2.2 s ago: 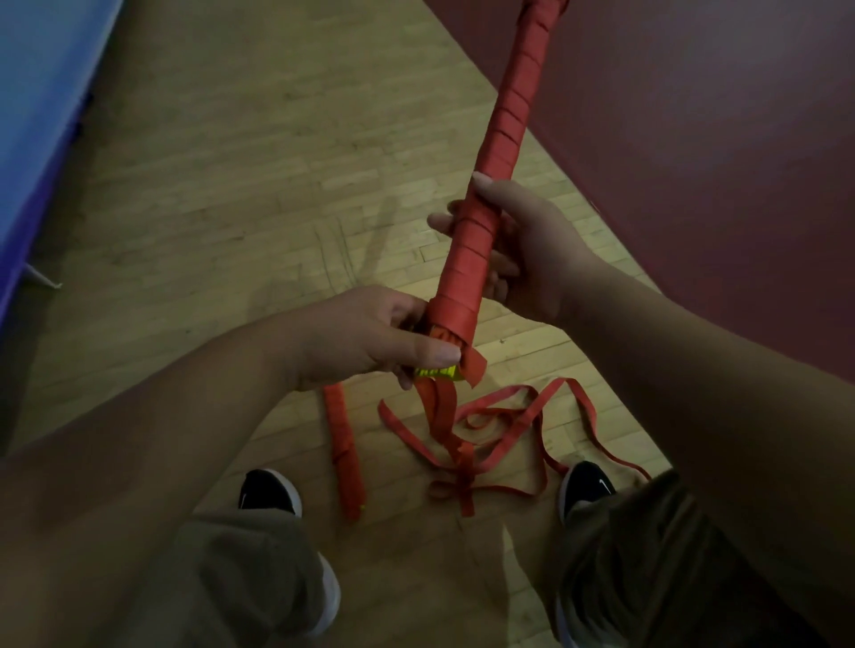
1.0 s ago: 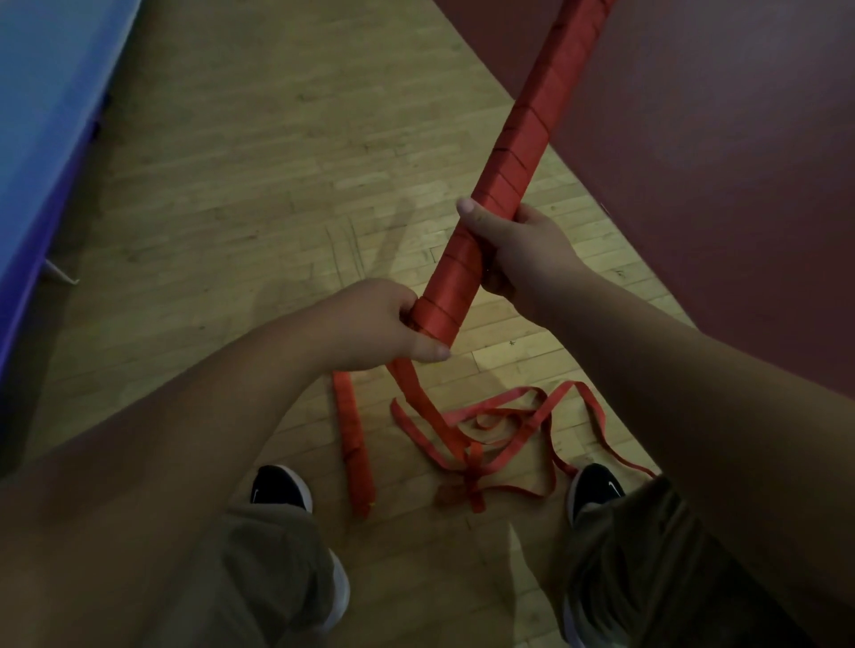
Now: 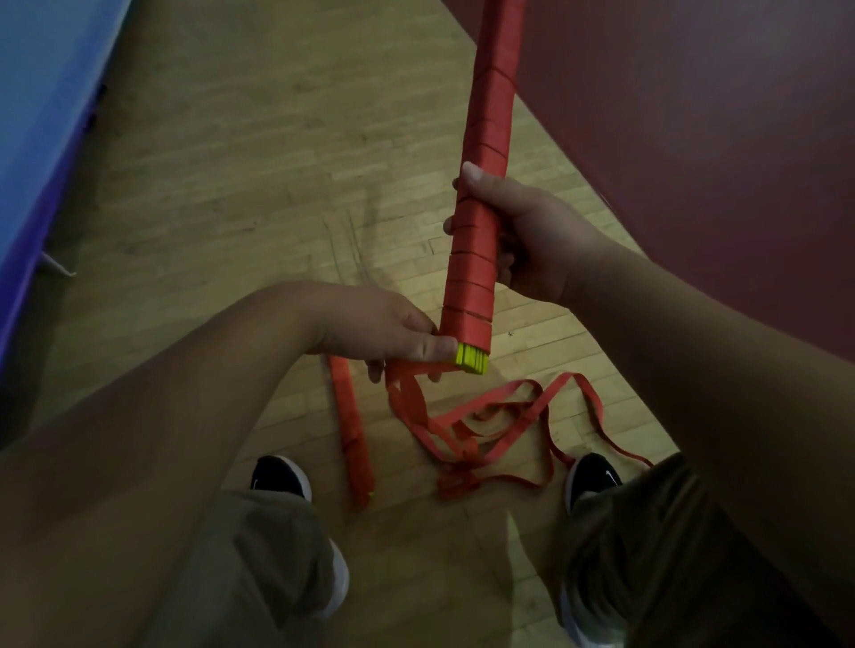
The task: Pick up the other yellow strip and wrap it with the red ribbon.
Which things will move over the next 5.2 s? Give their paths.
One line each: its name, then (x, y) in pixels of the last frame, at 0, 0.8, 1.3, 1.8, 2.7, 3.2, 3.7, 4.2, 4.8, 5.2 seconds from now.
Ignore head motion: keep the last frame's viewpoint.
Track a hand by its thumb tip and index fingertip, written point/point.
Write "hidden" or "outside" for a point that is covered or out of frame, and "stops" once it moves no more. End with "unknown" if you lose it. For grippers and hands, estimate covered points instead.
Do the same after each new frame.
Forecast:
thick bundle of yellow strips wrapped in red: (485, 160) (475, 173) (474, 178) (495, 171) (466, 188) (456, 188) (469, 185) (469, 189) (478, 187) (503, 173)
left hand: (462, 343)/(443, 374) (455, 364)/(410, 370) (429, 358)/(412, 355) (475, 332)/(426, 341) (435, 360)/(426, 352) (469, 340)/(431, 342) (458, 347)/(456, 345) (455, 350)/(432, 345) (487, 307)/(484, 317) (483, 295)/(510, 309)
right hand: (461, 179)/(460, 194) (441, 201)/(453, 199) (442, 204)/(456, 204) (454, 195)/(480, 201) (447, 225)/(445, 222) (423, 228)/(445, 216) (456, 212)/(446, 205) (444, 232)/(456, 208) (465, 183)/(457, 214) (514, 143)/(466, 165)

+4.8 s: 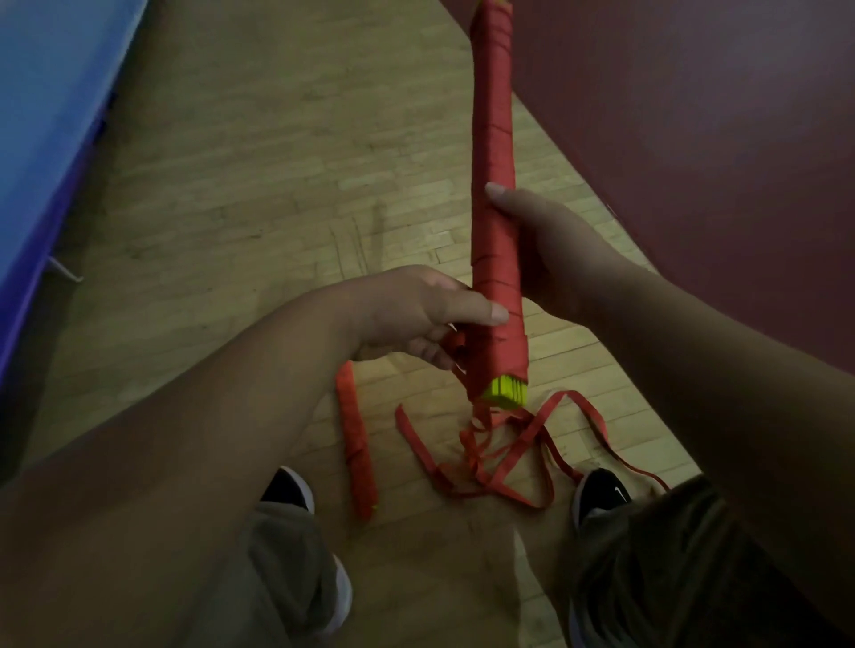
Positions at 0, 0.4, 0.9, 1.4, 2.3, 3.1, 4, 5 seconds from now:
thick bundle of yellow strips wrapped in red: (494, 200) (522, 187) (493, 214) (484, 241) (494, 242) (493, 209) hidden (491, 76)
long red ribbon: (488, 461) (489, 459) (477, 452) (492, 479) (527, 464) (530, 523) hidden (419, 509)
left hand: (503, 322)/(498, 332) (500, 311)/(527, 325) (496, 316)/(468, 366) (501, 289)/(461, 336) (487, 334)/(447, 367) (511, 358)/(489, 356) unknown
right hand: (481, 196)/(471, 227) (532, 156)/(482, 178) (484, 197)/(470, 219) (469, 227)/(479, 214) (480, 221)/(474, 228) (479, 215)/(492, 193) unknown

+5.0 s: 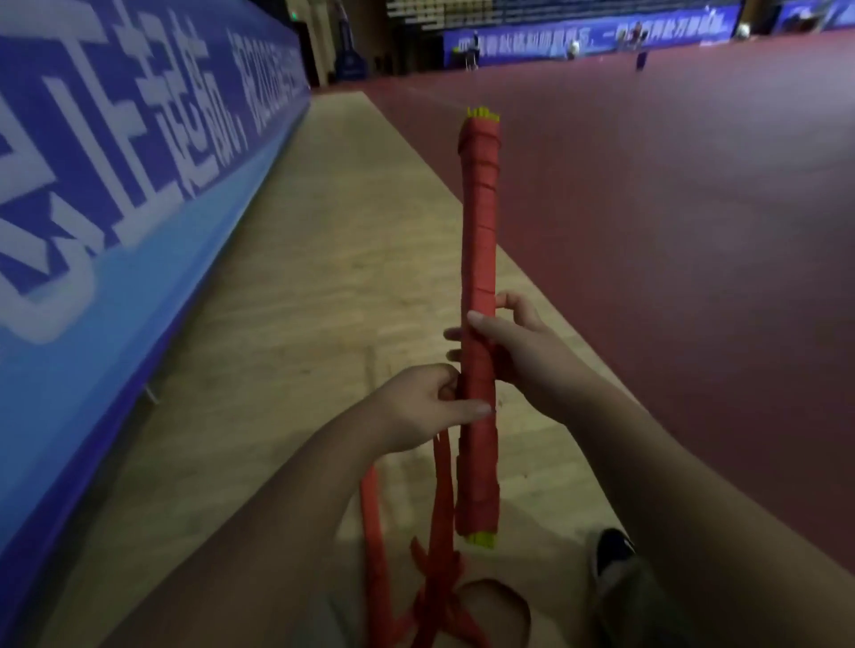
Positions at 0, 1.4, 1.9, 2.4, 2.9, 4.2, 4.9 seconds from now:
thick bundle of yellow strips wrapped in red: (478, 327) (476, 373) (475, 381) (471, 401) (482, 397) (477, 407) (441, 378)
long red ribbon: (440, 561) (438, 550) (438, 549) (443, 542) (443, 549) (437, 548) (431, 539)
left hand: (490, 407)/(474, 406) (467, 458)/(457, 446) (465, 460)/(459, 449) (501, 439)/(461, 458) (490, 463)/(482, 459) (496, 447)/(477, 459) (451, 382)/(448, 403)
right hand: (467, 325)/(483, 309) (460, 382)/(473, 375) (455, 388)/(474, 380) (448, 394)/(472, 383) (472, 370)/(471, 372) (447, 395)/(473, 384) (461, 430)/(456, 438)

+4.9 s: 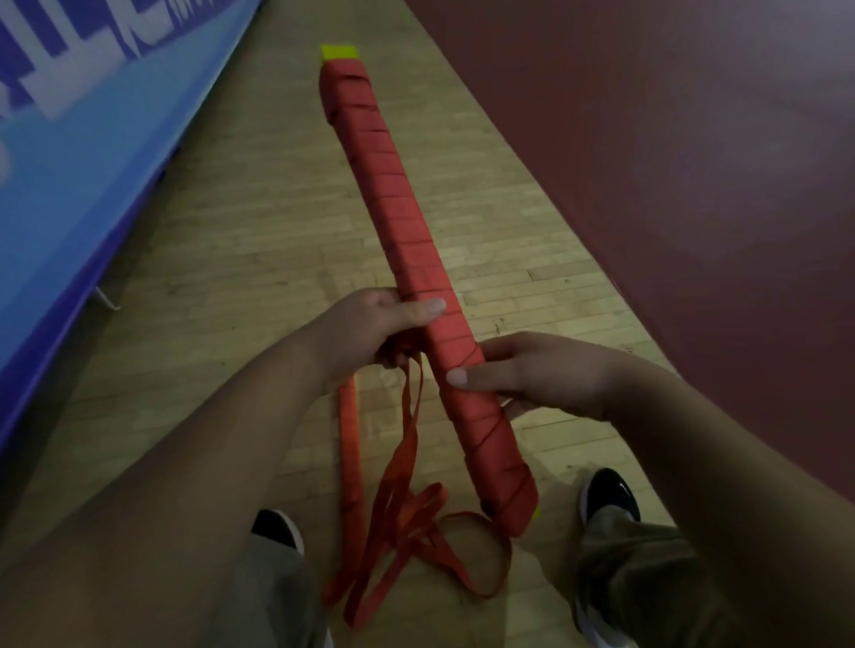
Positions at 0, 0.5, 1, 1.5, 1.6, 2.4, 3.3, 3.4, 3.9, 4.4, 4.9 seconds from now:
thick bundle of yellow strips wrapped in red: (430, 297) (410, 272) (417, 263) (379, 296) (384, 304) (424, 279) (399, 273) (395, 278) (413, 278) (420, 293) (417, 296)
left hand: (444, 303)/(438, 332) (427, 291)/(413, 336) (414, 294)/(407, 323) (403, 271)/(405, 325) (403, 288)/(407, 329) (431, 302)/(435, 311) (427, 269)/(417, 315) (426, 270)/(412, 319) (432, 276)/(432, 320) (429, 271)/(414, 321) (411, 256)/(407, 313)
right hand: (453, 371)/(446, 379) (446, 361)/(453, 350) (452, 346)/(469, 339) (439, 366)/(450, 336) (439, 371)/(448, 340) (452, 378)/(435, 367) (440, 370)/(442, 338) (435, 378)/(440, 349) (446, 363)/(430, 350) (433, 363)/(446, 338) (424, 377)/(451, 339)

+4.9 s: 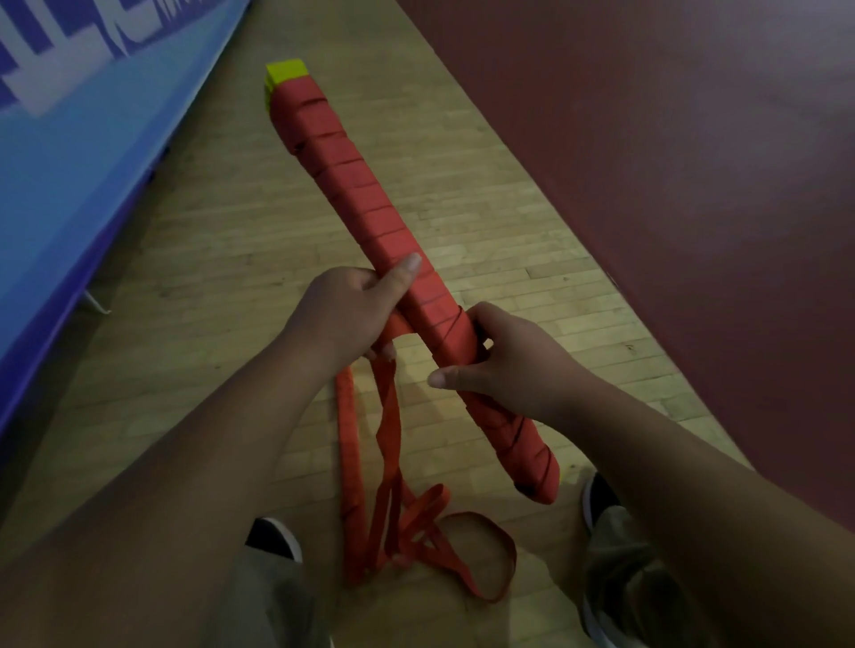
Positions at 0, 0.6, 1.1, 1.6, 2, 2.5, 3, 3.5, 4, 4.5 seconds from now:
thick bundle of yellow strips wrapped in red: (422, 294) (443, 303) (454, 311) (463, 341) (465, 338) (445, 333) (449, 330) (448, 312) (450, 337) (443, 325)
left hand: (416, 253)/(412, 313) (427, 249)/(435, 306) (438, 279)/(425, 328) (449, 331)/(432, 334) (420, 349)/(416, 342) (451, 285)/(417, 337) (431, 271)/(419, 310) (425, 284)/(420, 314) (435, 288)/(419, 329) (426, 265)/(420, 312)
right hand: (431, 379)/(458, 339) (449, 350)/(449, 337) (461, 363)/(471, 346) (451, 367)/(467, 352) (457, 360)/(469, 349) (441, 383)/(463, 349) (454, 355)/(439, 352) (449, 369)/(451, 346) (440, 384)/(469, 350) (445, 365)/(466, 348)

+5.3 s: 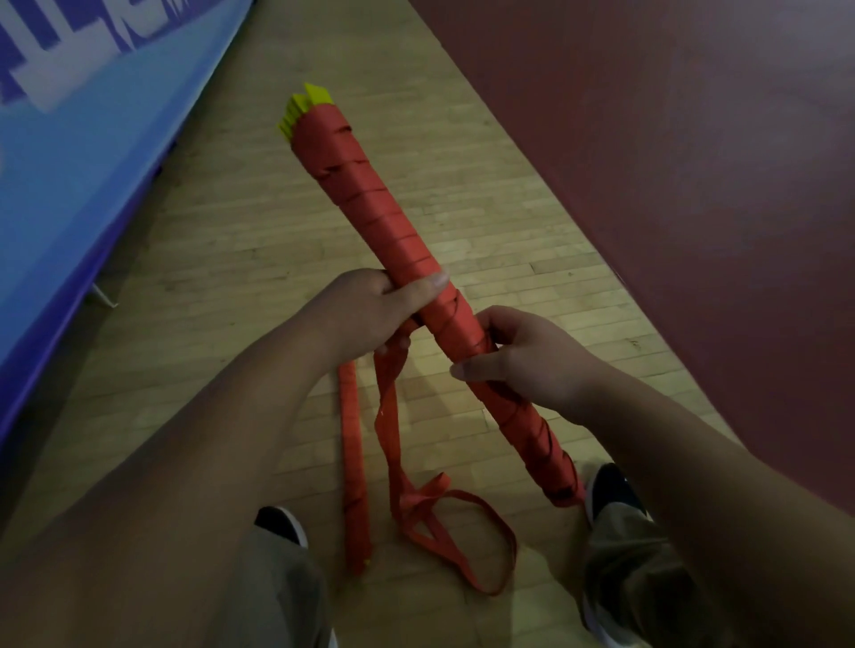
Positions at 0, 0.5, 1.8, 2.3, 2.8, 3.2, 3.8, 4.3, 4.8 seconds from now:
thick bundle of yellow strips wrapped in red: (444, 307) (450, 319) (462, 321) (462, 325) (458, 315) (464, 316) (461, 319) (465, 316) (470, 322)
long red ribbon: (407, 494) (413, 493) (419, 484) (417, 484) (415, 477) (423, 470) (416, 471) (421, 467) (418, 473)
left hand: (444, 271)/(428, 316) (435, 273)/(425, 313) (436, 272)/(436, 314) (456, 257)/(445, 319) (440, 257)/(442, 305) (434, 251)/(448, 294) (442, 258)/(437, 315) (438, 257)/(429, 316) (437, 278)/(428, 327)
right hand: (454, 371)/(463, 345) (449, 372)/(470, 339) (447, 354)/(473, 333) (448, 362)/(460, 331) (454, 336)/(456, 344) (467, 325)/(451, 334) (453, 341)/(466, 340) (451, 336)/(471, 326) (456, 343)/(480, 328)

